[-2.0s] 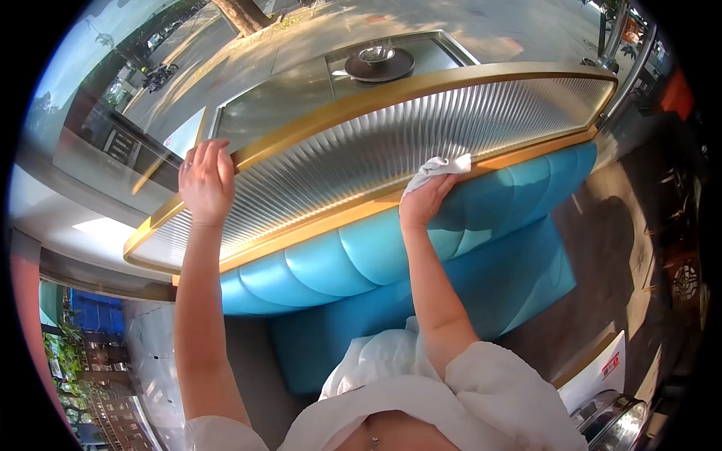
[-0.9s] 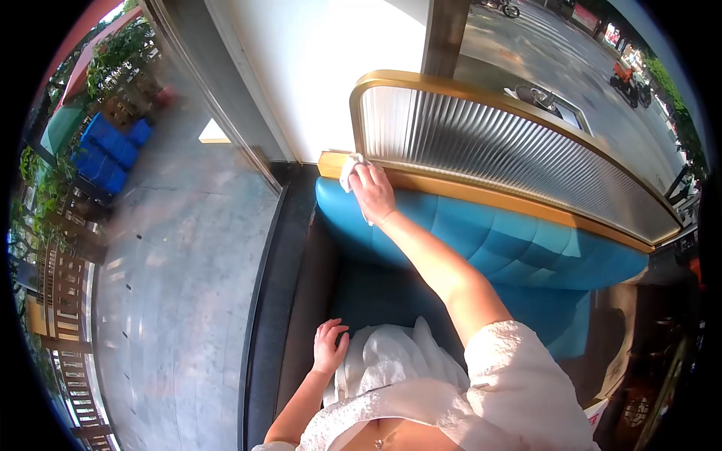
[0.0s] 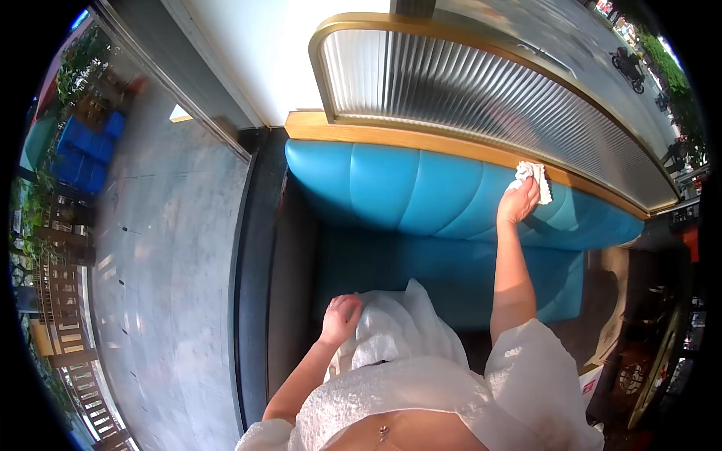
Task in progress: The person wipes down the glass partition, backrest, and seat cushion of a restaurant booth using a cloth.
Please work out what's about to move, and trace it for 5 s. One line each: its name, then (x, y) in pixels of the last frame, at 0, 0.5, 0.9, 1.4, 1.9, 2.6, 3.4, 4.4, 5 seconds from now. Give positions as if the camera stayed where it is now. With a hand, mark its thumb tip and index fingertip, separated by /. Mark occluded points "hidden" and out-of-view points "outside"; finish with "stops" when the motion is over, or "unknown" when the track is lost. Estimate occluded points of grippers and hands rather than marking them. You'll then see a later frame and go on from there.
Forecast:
white cleaning cloth: (532, 180) (294, 151) (298, 199) (292, 163) (309, 257) (318, 201) (320, 219) (354, 188) (364, 233)
left hand: (359, 309)/(359, 305) (330, 320)/(330, 315) (330, 314)/(329, 309) (337, 310)/(336, 307) (338, 262)/(338, 258) (331, 193)/(318, 196) (316, 212)/(312, 206) (372, 178)/(353, 178) (356, 233)/(350, 237)
right hand: (511, 186)/(522, 174) (301, 180)/(289, 165) (303, 199)/(297, 196) (306, 188)/(295, 178) (326, 243)/(318, 236) (383, 191)/(366, 179) (391, 194)/(377, 184) (391, 198)/(377, 183) (389, 200)/(376, 183)

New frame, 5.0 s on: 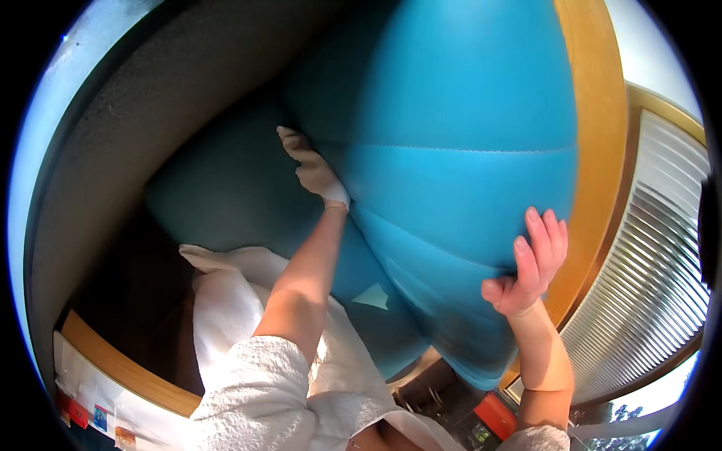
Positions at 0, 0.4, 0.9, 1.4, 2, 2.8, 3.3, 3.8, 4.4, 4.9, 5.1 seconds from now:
white cleaning cloth: (314, 169) (395, 225) (500, 247) (351, 220) (389, 270) (408, 272) (360, 243) (427, 304) (433, 316) (388, 275) (395, 284)
left hand: (304, 156)/(290, 153) (410, 228)/(397, 219) (505, 278)/(513, 254) (352, 196)/(335, 187) (393, 252)/(378, 239) (426, 268)/(409, 255) (371, 239)/(367, 228) (445, 304)/(437, 293) (435, 322)/(429, 317) (385, 277)/(380, 272) (392, 290)/(386, 282)
right hand: (490, 283)/(514, 235) (505, 289)/(525, 246) (539, 303)/(552, 300) (534, 302)/(554, 293) (541, 314)/(553, 306) (514, 335)/(527, 332) (513, 334)/(528, 323) (519, 334)/(525, 334) (517, 368)/(526, 370) (508, 364)/(523, 356) (508, 366)/(523, 355)

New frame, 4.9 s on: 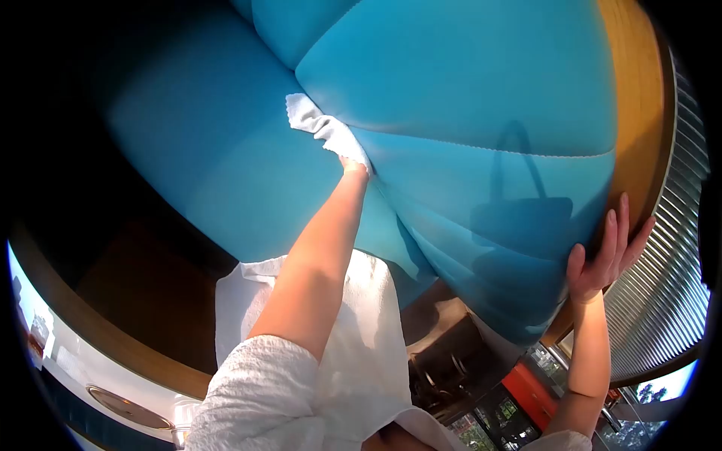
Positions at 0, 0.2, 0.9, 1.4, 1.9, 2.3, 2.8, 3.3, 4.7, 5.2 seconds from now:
white cleaning cloth: (327, 129) (332, 131) (561, 180) (449, 212) (375, 186) (480, 246) (541, 295) (430, 240) (434, 263) (458, 298)
left hand: (325, 133)/(312, 121) (328, 141)/(314, 126) (613, 222)/(612, 153) (476, 212)/(458, 191) (384, 180)/(373, 175) (512, 258)/(507, 245) (566, 303)/(570, 292) (425, 231)/(422, 222) (432, 263)/(427, 259) (465, 297)/(465, 289)
right hand: (582, 240)/(613, 205) (585, 240)/(613, 197) (630, 255)/(655, 248) (599, 304)/(622, 304) (584, 296)/(611, 273) (584, 310)/(611, 284) (595, 336)/(621, 310) (583, 341)/(602, 311) (558, 334)/(576, 300) (563, 347)/(580, 311)

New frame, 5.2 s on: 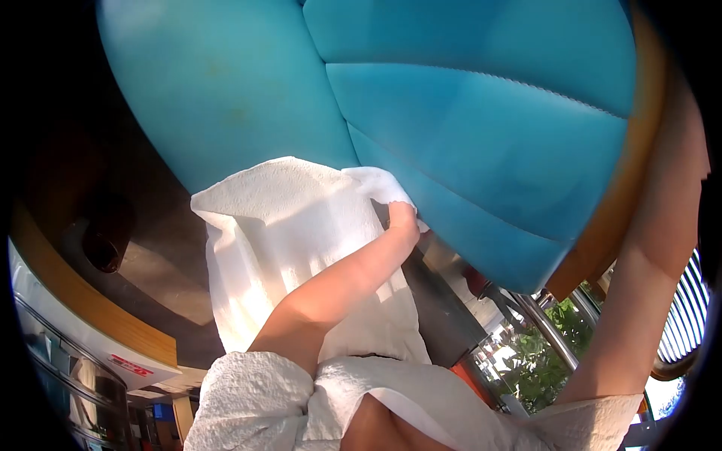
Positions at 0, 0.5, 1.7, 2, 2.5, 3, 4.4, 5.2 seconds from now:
white cleaning cloth: (381, 187) (515, 299) (251, 190) (245, 120) (238, 57) (240, 94) (243, 122) (239, 135)
left hand: (394, 183)/(396, 178) (522, 289)/(539, 277) (179, 181)/(170, 166) (177, 157)/(167, 148) (130, 77)/(111, 91) (133, 115)/(115, 123) (126, 122)/(113, 120) (137, 230)/(122, 221)

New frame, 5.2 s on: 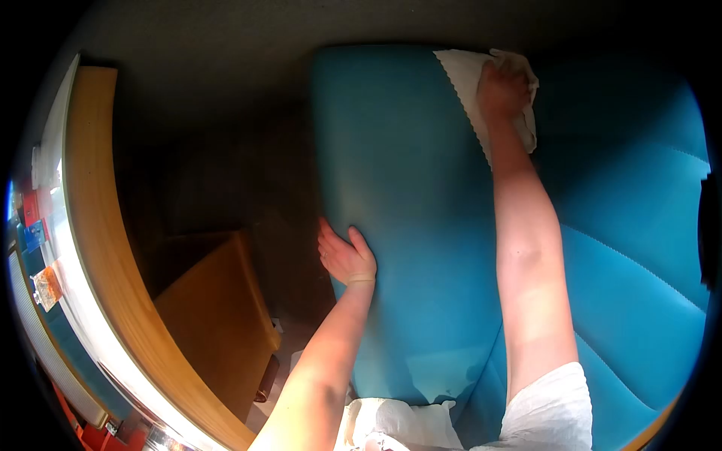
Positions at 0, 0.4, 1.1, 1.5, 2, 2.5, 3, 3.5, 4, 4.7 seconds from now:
white cleaning cloth: (490, 99) (358, 102) (383, 166) (476, 231) (475, 289) (468, 291) (463, 301) (441, 355) (420, 381) (439, 396)
left hand: (352, 229)/(322, 219) (345, 225)/(315, 215) (333, 221)/(304, 214) (332, 228)/(310, 219) (327, 224)/(305, 219) (322, 230)/(306, 215) (351, 375)/(350, 361) (357, 386)/(346, 376) (356, 382)/(345, 373) (344, 398)/(341, 385)
right hand: (483, 64)/(499, 60) (303, 94)/(315, 65) (352, 165)/(369, 132) (476, 220)/(496, 202) (474, 286)/(490, 270) (470, 286)/(487, 273) (460, 292)/(478, 282) (436, 353)/(449, 345) (414, 381)/(421, 374) (439, 396)/(451, 391)

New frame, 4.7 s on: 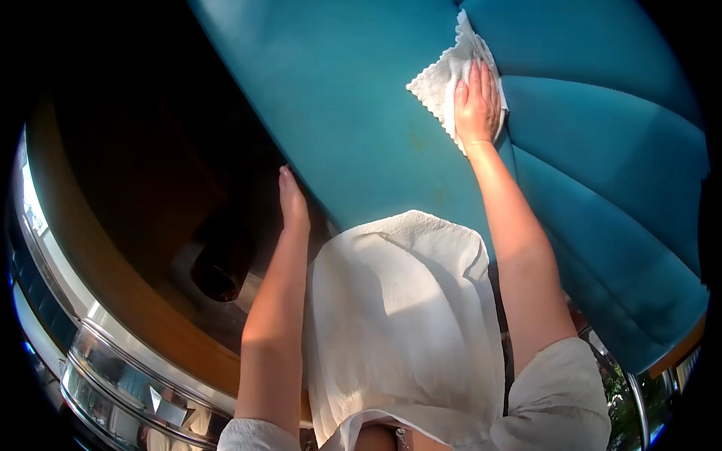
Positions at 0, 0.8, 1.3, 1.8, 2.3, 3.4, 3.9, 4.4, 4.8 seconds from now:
white cleaning cloth: (458, 86) (374, 215) (493, 236) (473, 269) (392, 283) (381, 269) (349, 218) (249, 93) (228, 56)
left hand: (281, 167)/(284, 165) (329, 212)/(322, 210) (344, 247)/(345, 240) (362, 336)/(367, 333) (372, 323)/(371, 313) (351, 250)/(337, 242) (370, 239)/(332, 238) (280, 89)/(240, 116) (261, 51)/(219, 79)
right hand: (456, 82)/(470, 62) (357, 241)/(354, 219) (492, 233)/(507, 223) (500, 248)/(480, 227) (409, 281)/(396, 269) (416, 136)/(433, 110) (418, 138)/(433, 112) (420, 138)/(436, 111) (377, 78)/(387, 41)

